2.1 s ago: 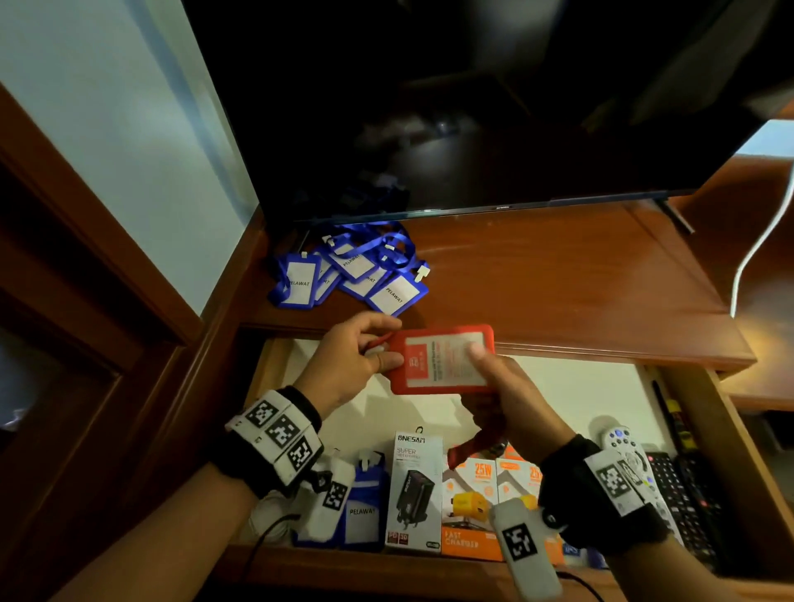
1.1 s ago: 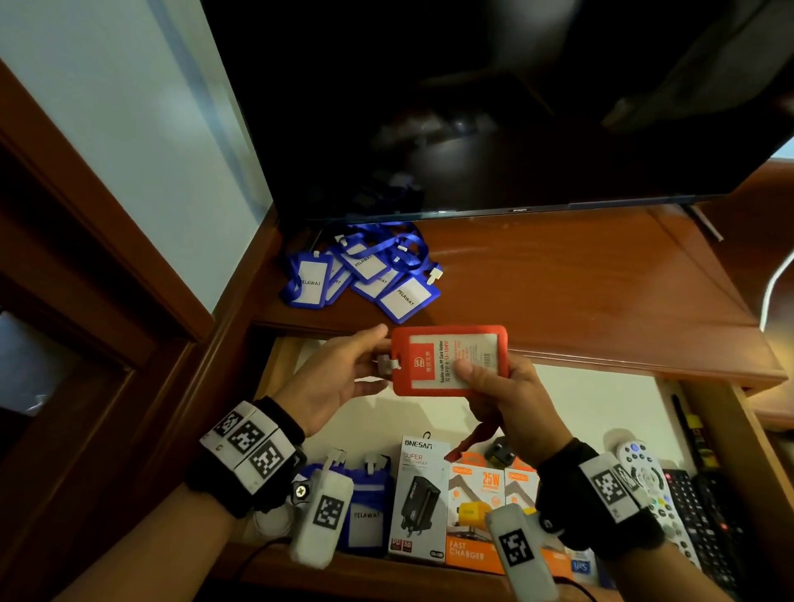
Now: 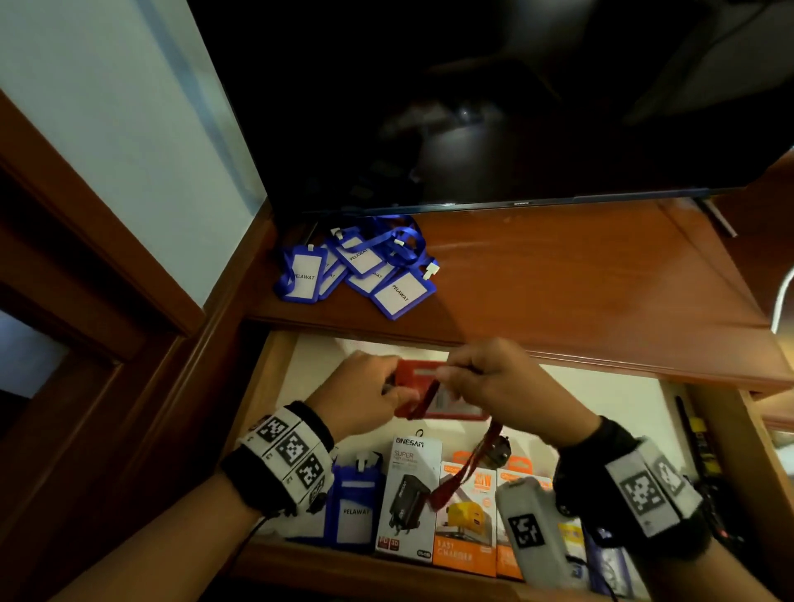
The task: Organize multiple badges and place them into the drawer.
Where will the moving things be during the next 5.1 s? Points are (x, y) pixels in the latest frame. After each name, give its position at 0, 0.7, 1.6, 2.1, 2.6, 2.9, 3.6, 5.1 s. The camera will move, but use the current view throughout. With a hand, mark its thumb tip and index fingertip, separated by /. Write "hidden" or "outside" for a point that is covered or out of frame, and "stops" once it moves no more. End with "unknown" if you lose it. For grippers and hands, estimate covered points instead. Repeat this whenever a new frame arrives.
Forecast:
red badge holder with lanyard: (439, 390) (422, 318) (428, 391) (387, 351) (320, 489) (324, 496) (347, 500) (347, 500)
blue badge holder with lanyard: (402, 293) (402, 293) (402, 293) (402, 293) (402, 293) (396, 291) (433, 331) (380, 402)
left hand: (415, 391)/(413, 380) (389, 328)/(401, 317) (389, 374)/(408, 362) (363, 357)/(380, 349) (330, 464)/(329, 461) (351, 469)/(350, 464) (376, 444)/(375, 429) (392, 397)/(410, 364)
right hand: (433, 369)/(454, 397) (431, 384)/(437, 409) (428, 393)/(421, 399) (393, 386)/(382, 407) (420, 300)/(435, 287) (379, 294)/(411, 265) (424, 333)/(448, 288) (419, 375)/(419, 374)

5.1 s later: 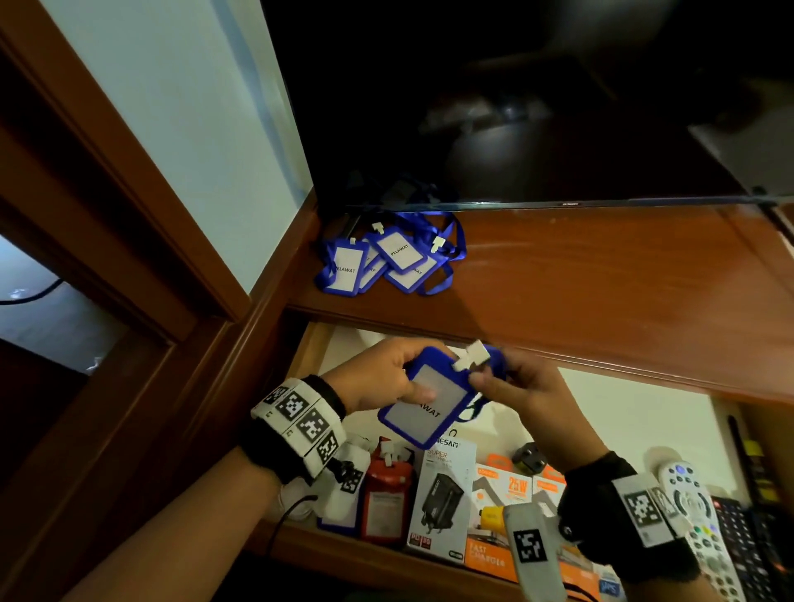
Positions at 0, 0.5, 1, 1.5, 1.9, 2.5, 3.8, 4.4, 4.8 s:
blue badge holder with lanyard: (428, 398) (439, 368) (432, 442) (422, 305) (449, 396) (446, 323) (434, 341) (330, 473) (335, 490)
left hand: (439, 394)/(460, 363) (439, 353)/(438, 321) (409, 425)/(415, 413) (391, 316)/(393, 309) (432, 380)/(423, 386) (401, 322)/(415, 310) (398, 347)/(412, 333) (339, 442)/(329, 441) (345, 458)/(343, 451)
right hand: (469, 375)/(468, 373) (453, 358)/(445, 359) (424, 419)/(440, 429) (463, 371)/(458, 403) (449, 383)/(455, 409) (439, 372)/(448, 399) (423, 378)/(417, 388) (433, 319)/(425, 327) (390, 270)/(402, 239)

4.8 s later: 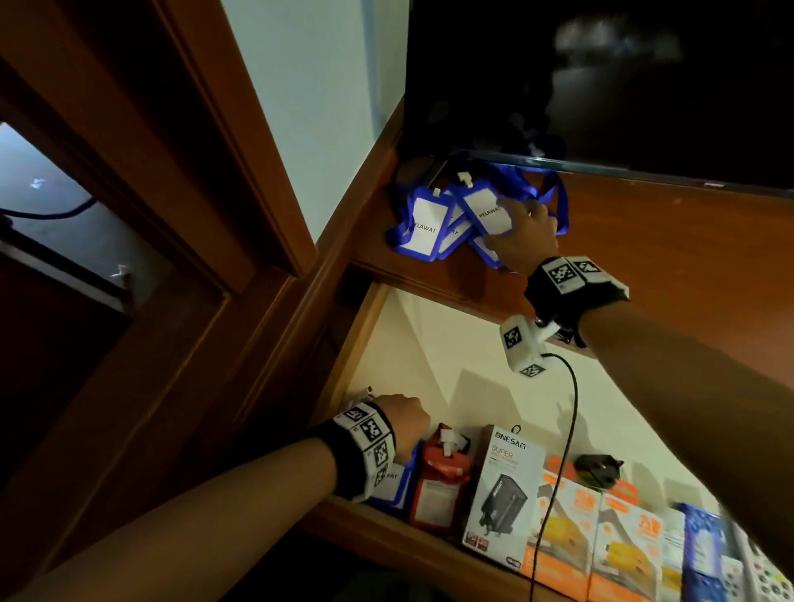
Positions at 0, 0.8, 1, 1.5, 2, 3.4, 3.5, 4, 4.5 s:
blue badge holder with lanyard: (488, 211) (520, 215) (552, 240) (605, 321) (619, 362) (643, 410) (655, 413) (675, 515) (732, 300)
left hand: (406, 445)/(403, 435) (458, 391)/(456, 373) (495, 297)/(495, 304) (590, 293)/(598, 268) (624, 344)/(694, 324) (591, 354)/(634, 326) (601, 354)/(639, 319) (599, 446)/(614, 417) (575, 291)/(585, 281)
right hand: (483, 238)/(502, 200) (507, 232)/(543, 213) (535, 261)/(572, 248) (603, 347)/(639, 331) (607, 344)/(592, 303) (681, 376)/(649, 364) (649, 376)/(636, 362) (601, 430)/(596, 433) (665, 396)/(667, 442)

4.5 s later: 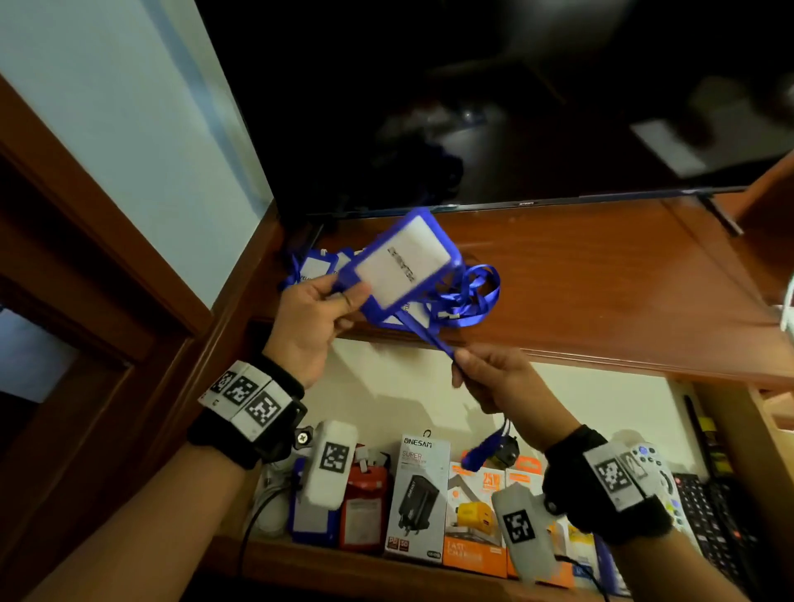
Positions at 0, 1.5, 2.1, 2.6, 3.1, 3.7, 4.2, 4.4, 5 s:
blue badge holder with lanyard: (399, 264) (417, 401) (326, 424) (294, 501) (296, 508) (273, 515) stops
blue badge holder with lanyard: (409, 317) (409, 317) (409, 317) (402, 313) (414, 324) (400, 354) (412, 358) (401, 365) (407, 317)
left hand: (369, 290)/(374, 281) (393, 381)/(402, 366) (323, 410)/(318, 407) (317, 474)/(316, 473) (323, 493)/(331, 440) (402, 315)/(411, 334) (405, 341)/(411, 340) (397, 346)/(406, 342) (386, 305)/(396, 301)
right hand: (453, 351)/(460, 384) (401, 384)/(405, 399) (403, 353)/(396, 354) (408, 353)/(413, 297) (429, 331)/(419, 316) (427, 350)/(394, 325) (457, 382)/(430, 349) (442, 374)/(450, 361) (421, 331)/(411, 323)

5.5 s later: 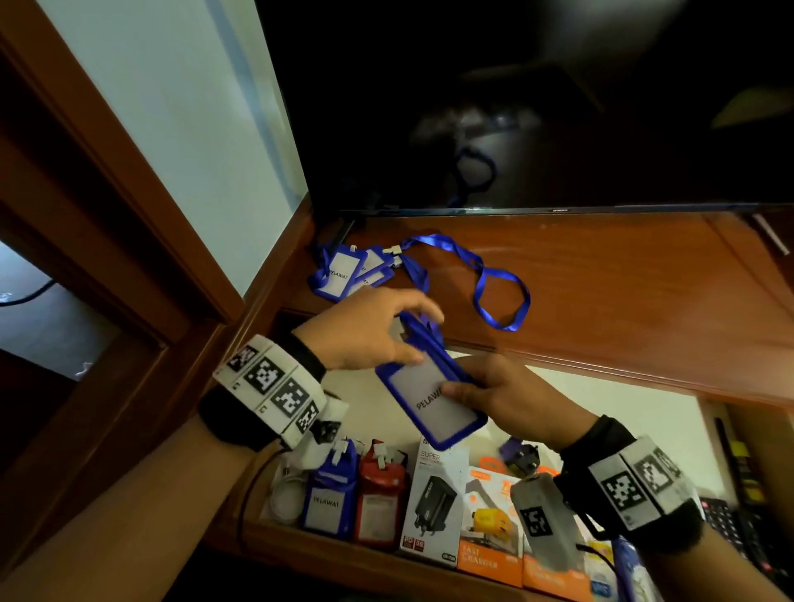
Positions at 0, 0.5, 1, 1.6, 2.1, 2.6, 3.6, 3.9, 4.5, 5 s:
blue badge holder with lanyard: (431, 393) (450, 355) (451, 354) (450, 359) (442, 372) (393, 300) (416, 310) (426, 399) (449, 383) (409, 358)
left hand: (426, 355)/(446, 312) (408, 332)/(417, 302) (426, 355)/(428, 357) (401, 359)/(411, 372) (411, 371)/(418, 369) (376, 319)/(373, 319) (385, 321)/(394, 319) (415, 397)/(409, 400) (409, 379)/(425, 377) (376, 369)/(390, 361)
right hand: (437, 383)/(444, 395) (515, 337)/(449, 359) (455, 355)/(449, 358) (460, 356)/(451, 356) (450, 374)/(452, 396) (440, 379)/(449, 412) (435, 370)/(448, 400) (422, 408)/(429, 431) (442, 404)/(448, 408) (401, 394)/(396, 420)

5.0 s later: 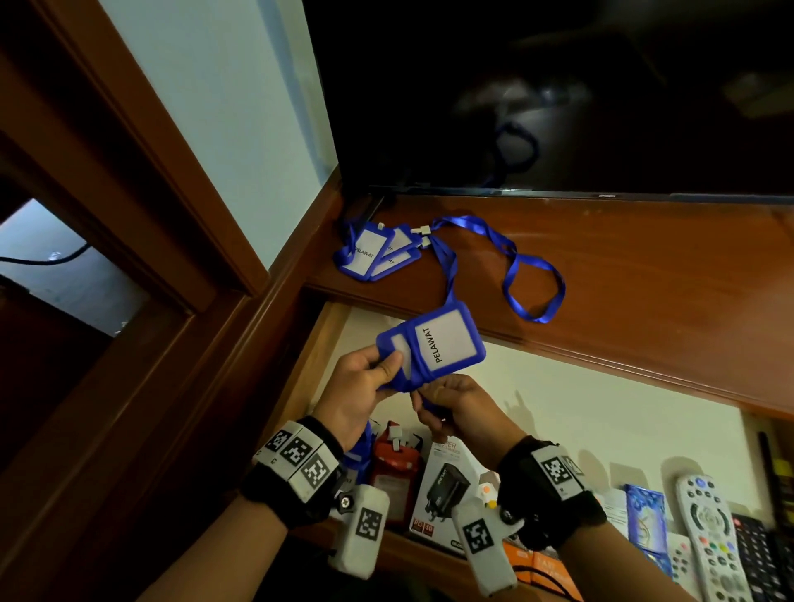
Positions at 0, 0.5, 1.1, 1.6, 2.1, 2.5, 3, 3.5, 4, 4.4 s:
blue badge holder with lanyard: (432, 345) (391, 443) (383, 485) (395, 475) stops
blue badge holder with lanyard: (365, 251) (365, 251) (365, 251) (357, 252) (403, 235) (429, 337) (410, 372) (451, 395) (451, 371) (459, 371)
left hand: (397, 354)/(411, 347) (385, 419)/(377, 418) (397, 458)/(402, 444) (384, 387)/(386, 381) (351, 324)/(353, 318) (433, 333)/(430, 319) (412, 366)/(420, 350) (449, 384)/(462, 360) (443, 356)/(453, 345) (455, 358)/(447, 332)
right hand: (421, 382)/(414, 407) (452, 321)/(452, 337) (380, 254)/(395, 225) (359, 262)/(389, 229) (425, 238)/(428, 234) (452, 320)/(450, 322) (534, 259)/(508, 237) (528, 343)/(523, 357) (520, 352)/(519, 378) (484, 365)/(467, 370)

